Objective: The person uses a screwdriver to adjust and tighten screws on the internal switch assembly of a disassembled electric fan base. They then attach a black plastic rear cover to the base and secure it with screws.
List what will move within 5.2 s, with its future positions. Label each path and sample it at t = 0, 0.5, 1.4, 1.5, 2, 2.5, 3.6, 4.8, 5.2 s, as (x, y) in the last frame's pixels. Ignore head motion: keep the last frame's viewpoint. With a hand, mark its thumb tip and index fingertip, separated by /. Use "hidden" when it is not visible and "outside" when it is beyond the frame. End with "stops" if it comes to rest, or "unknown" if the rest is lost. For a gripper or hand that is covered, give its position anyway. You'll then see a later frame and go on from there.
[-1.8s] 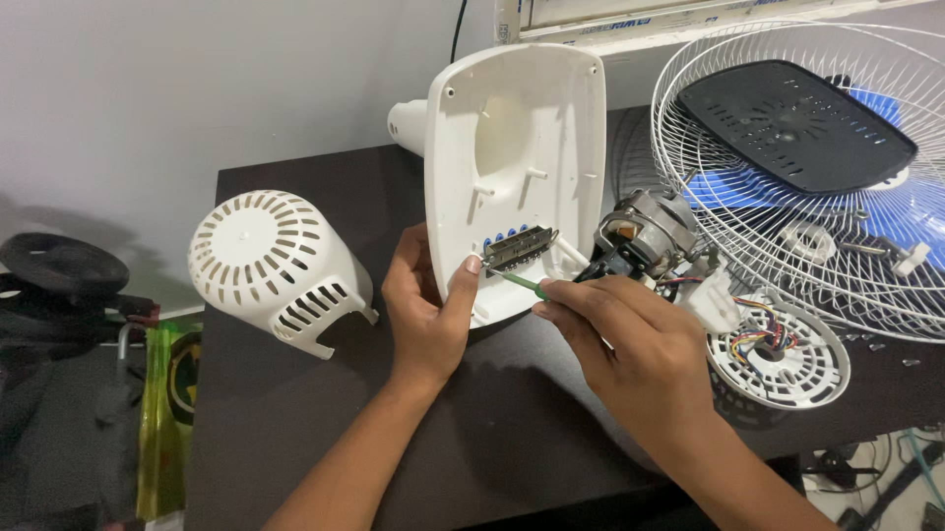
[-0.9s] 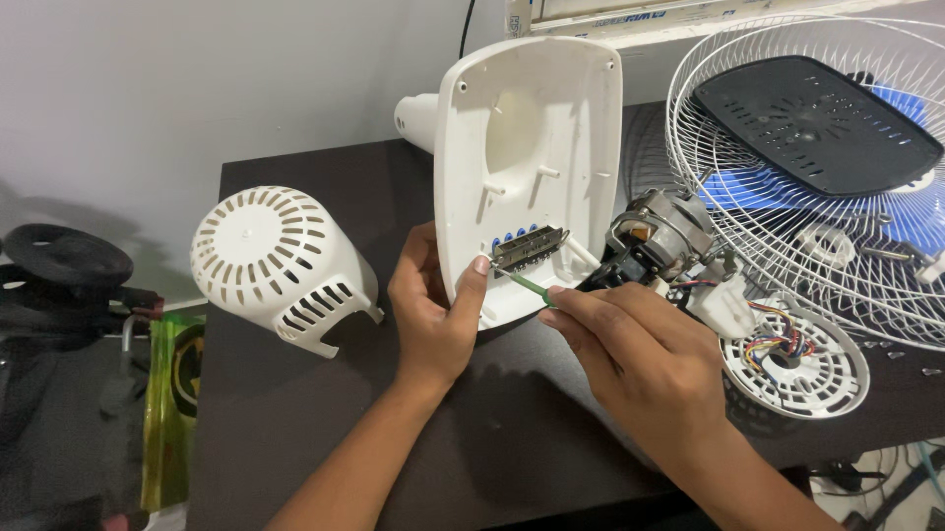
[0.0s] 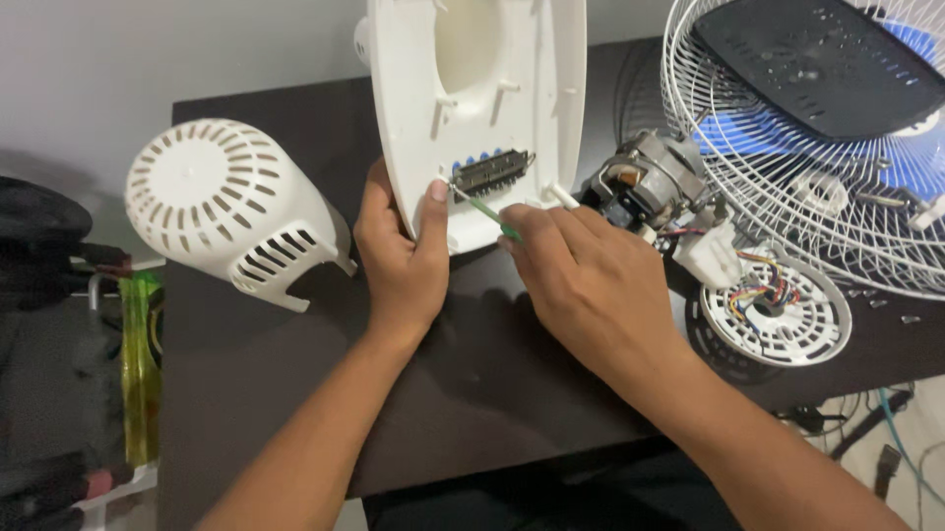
white plastic fan base: (480, 97) (471, 88) (467, 82) (468, 81) (467, 78) (470, 83) (464, 83) (475, 89) (472, 90)
green-handled screwdriver: (503, 226) (497, 210) (482, 188) (482, 188) (479, 192) (485, 192) (474, 195) (496, 225) (460, 193)
left hand: (436, 187)/(415, 152) (436, 176)/(422, 151) (434, 175)/(421, 156) (436, 174)/(418, 148) (434, 172)/(420, 151) (437, 177)/(421, 153) (430, 176)/(418, 155) (435, 177)/(424, 156) (403, 182)/(423, 169)
right hand: (507, 238)/(515, 212) (486, 220)/(509, 209) (494, 197)/(544, 226) (496, 196)/(538, 215) (511, 223)/(505, 192) (509, 218)/(518, 204) (523, 232)/(505, 189) (494, 241)/(505, 225) (456, 200)/(455, 176)

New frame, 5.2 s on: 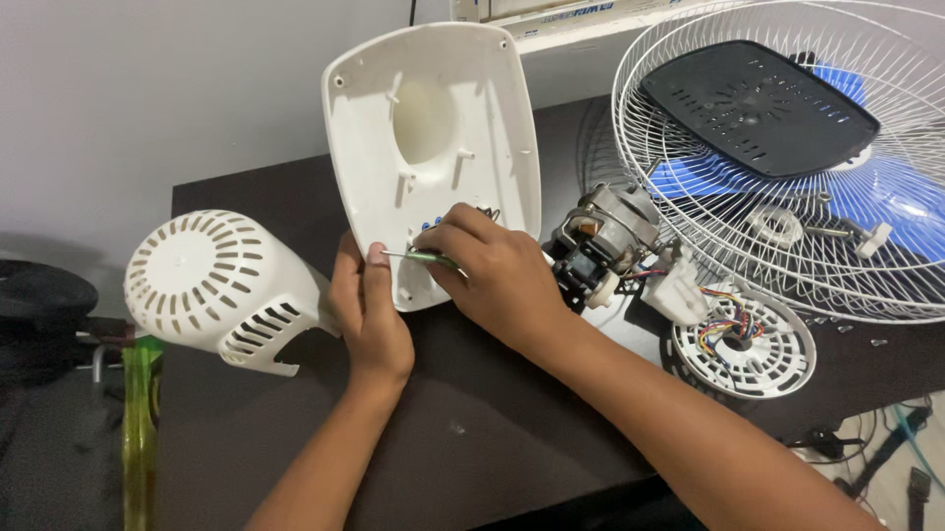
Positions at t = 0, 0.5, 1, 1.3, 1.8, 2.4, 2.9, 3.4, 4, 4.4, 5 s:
white plastic fan base: (434, 165) (440, 163) (420, 154) stops
green-handled screwdriver: (428, 258) (441, 251) (453, 247) (438, 247) (431, 248) (430, 250) (432, 246) (455, 255) (434, 250) (438, 249) (429, 248)
left hand: (376, 251)/(395, 236) (384, 249)/(396, 225) (390, 246)/(378, 226) (388, 247)/(374, 226) (386, 246)/(372, 225) (388, 247)/(372, 223) (398, 250)/(376, 228) stops
right hand: (425, 264)/(422, 244) (432, 254)/(422, 236) (460, 268)/(445, 237) (457, 268)/(447, 244) (449, 268)/(441, 245) (447, 270)/(436, 247) (463, 272)/(443, 240) (451, 266)/(460, 241) (474, 276)/(451, 245) (444, 263)/(451, 248) (474, 270)/(447, 243)

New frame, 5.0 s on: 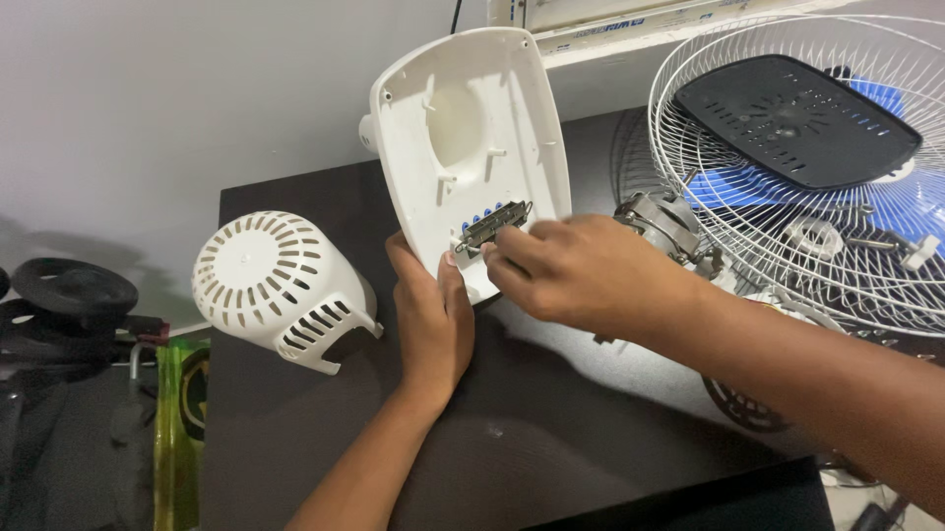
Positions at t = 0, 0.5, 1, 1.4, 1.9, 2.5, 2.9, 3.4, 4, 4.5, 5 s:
white plastic fan base: (471, 165) (474, 167) (473, 169) (472, 166) (470, 167) (473, 164) (469, 162) (479, 170) (449, 177) (443, 178) (471, 172)
green-handled screwdriver: (481, 252) (484, 254) (489, 255) (488, 255) (504, 261) (492, 257) (495, 254) (500, 277) outside outside outside
left hand: (446, 254)/(428, 231) (448, 257)/(429, 233) (450, 257)/(430, 235) (450, 259)/(429, 237) (452, 263)/(428, 236) (453, 261)/(429, 235) (452, 262)/(426, 233) (446, 258)/(424, 227) (434, 256)/(407, 230) (455, 266)/(381, 227) (504, 287)/(463, 224)
right hand: (524, 275)/(500, 248) (511, 269)/(502, 256) (529, 278)/(528, 263) (531, 279)/(533, 263) (504, 273)/(525, 264) (539, 285)/(514, 249) (505, 265)/(504, 260) (506, 286)/(505, 288) outside (929, 357)/outside outside

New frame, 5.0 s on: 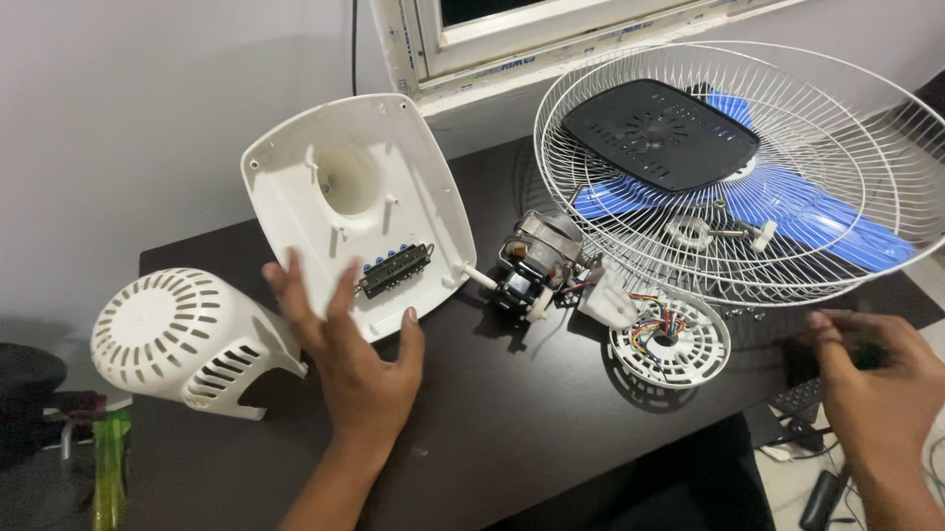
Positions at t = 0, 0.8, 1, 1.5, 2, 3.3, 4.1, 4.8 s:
white plastic fan base: (359, 214) (331, 180) (335, 182) (339, 186) (356, 215) (378, 226) stops
green-handled screwdriver: (862, 354) (468, 189) (450, 158) (416, 160) (465, 187) (474, 231) stops
left hand: (410, 314)/(350, 262) (415, 257)/(391, 223) (416, 257)/(392, 220) (397, 277)/(404, 260) (460, 305)/(452, 293) (430, 294)/(425, 271) (441, 282)/(433, 271) (445, 283)/(435, 257)
right hand: (817, 322)/(824, 327) (421, 198)/(436, 184) (412, 180)/(433, 167) (397, 191)/(413, 183) (423, 206)/(438, 198) (449, 239)/(460, 231) stops

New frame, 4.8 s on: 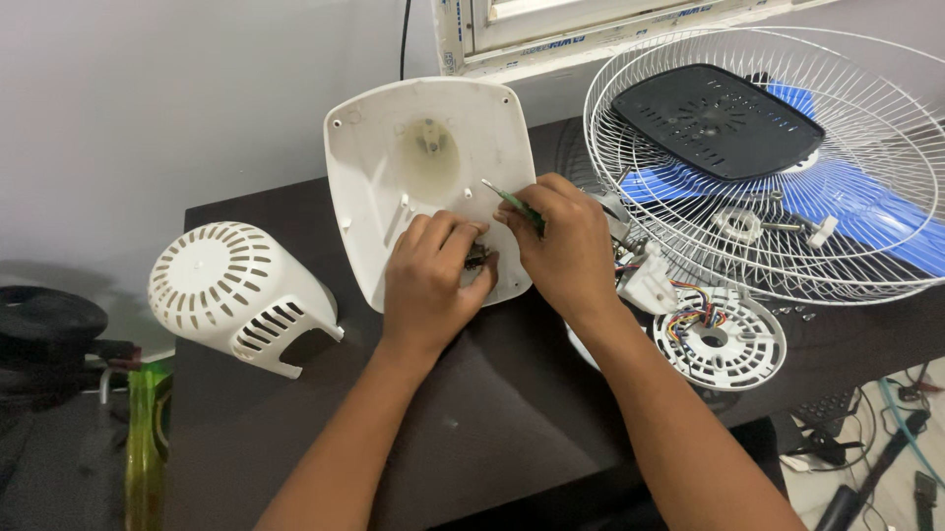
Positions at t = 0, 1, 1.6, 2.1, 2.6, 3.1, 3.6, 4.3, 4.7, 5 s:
white plastic fan base: (431, 193) (433, 206) (425, 214) (418, 216) (417, 216) (409, 214) (411, 217) (413, 218) stops
green-handled screwdriver: (521, 208) (526, 206) (522, 214) (519, 225) (565, 252) (550, 290) (545, 298) stops
left hand: (490, 257)/(482, 230) (463, 287)/(392, 178) (480, 287)/(466, 260) (485, 284)/(461, 269) (490, 282)/(463, 270) (491, 280)/(463, 261) (492, 279)/(468, 258) (493, 267)/(472, 267) (487, 289)/(470, 259) (471, 294)/(465, 268)
right hand: (499, 213)/(511, 208) (501, 209)/(512, 202) (498, 227)/(509, 218) (502, 234)/(514, 225) (520, 229)/(532, 228) (508, 276)/(520, 266) (512, 279)/(509, 259) (509, 281)/(505, 262) (511, 283)/(509, 262) (510, 286)/(511, 272)

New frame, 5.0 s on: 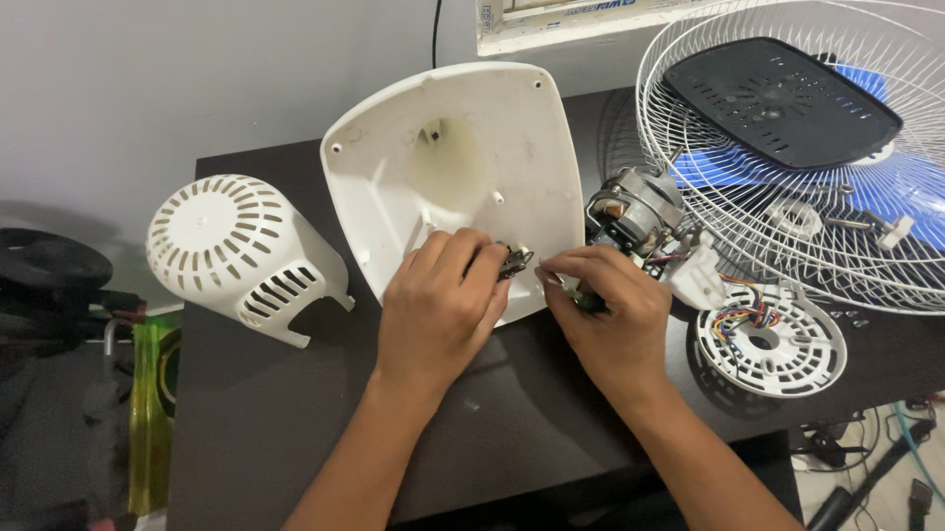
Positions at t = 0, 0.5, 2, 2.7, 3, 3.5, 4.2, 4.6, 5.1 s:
green-handled screwdriver: (582, 296) (581, 297) (566, 296) (562, 299) (595, 318) (578, 298) stops
right hand: (547, 276)/(551, 261) (546, 275)/(551, 255) (543, 263)/(549, 257) (537, 276)/(557, 258) (571, 322)/(577, 290) (562, 296)/(571, 279) (562, 284)/(566, 278) (559, 285)/(572, 269) (567, 298)/(575, 274)

